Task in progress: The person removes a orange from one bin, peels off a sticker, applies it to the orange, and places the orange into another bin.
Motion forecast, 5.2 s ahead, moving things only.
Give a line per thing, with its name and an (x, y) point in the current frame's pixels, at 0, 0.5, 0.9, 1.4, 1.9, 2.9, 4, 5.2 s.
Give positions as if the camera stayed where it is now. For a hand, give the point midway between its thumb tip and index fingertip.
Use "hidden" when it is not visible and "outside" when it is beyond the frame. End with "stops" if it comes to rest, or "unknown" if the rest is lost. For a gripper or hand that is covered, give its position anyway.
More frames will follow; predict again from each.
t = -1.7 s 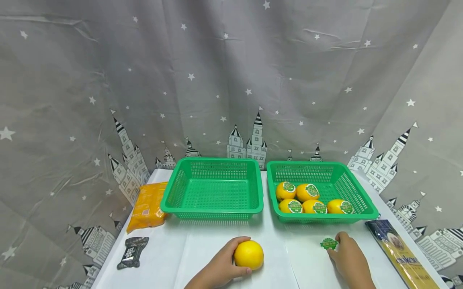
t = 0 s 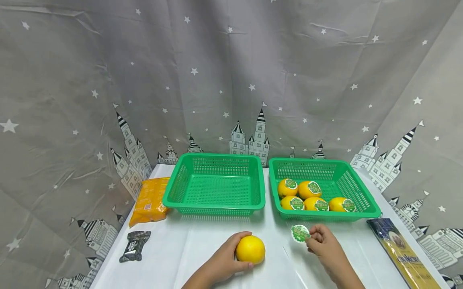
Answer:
green and white fruit sticker: (300, 234) (258, 245) (251, 248) stops
right hand: (297, 234) (250, 239) (245, 244) (244, 246) (250, 240) (250, 239) stops

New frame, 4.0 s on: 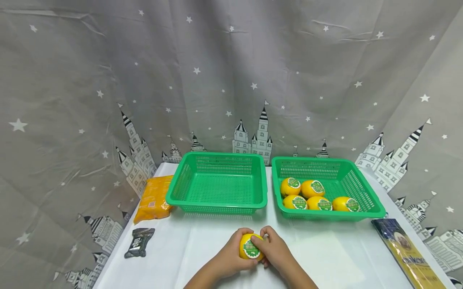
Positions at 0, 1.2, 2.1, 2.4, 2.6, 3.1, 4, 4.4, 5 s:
orange: (252, 247) (252, 248) (252, 248) (252, 248) (252, 248) (253, 247) (349, 185) (341, 189) hidden
green and white fruit sticker: (252, 248) (251, 247) (251, 249) (251, 249) (251, 248) (252, 246) (349, 181) (340, 185) hidden
left hand: (248, 245) (248, 243) (247, 246) (246, 247) (246, 247) (249, 244) (338, 181) (330, 185) unknown
right hand: (246, 236) (248, 235) (274, 232) (350, 191) (354, 197) (353, 200) (351, 203) (351, 204) unknown

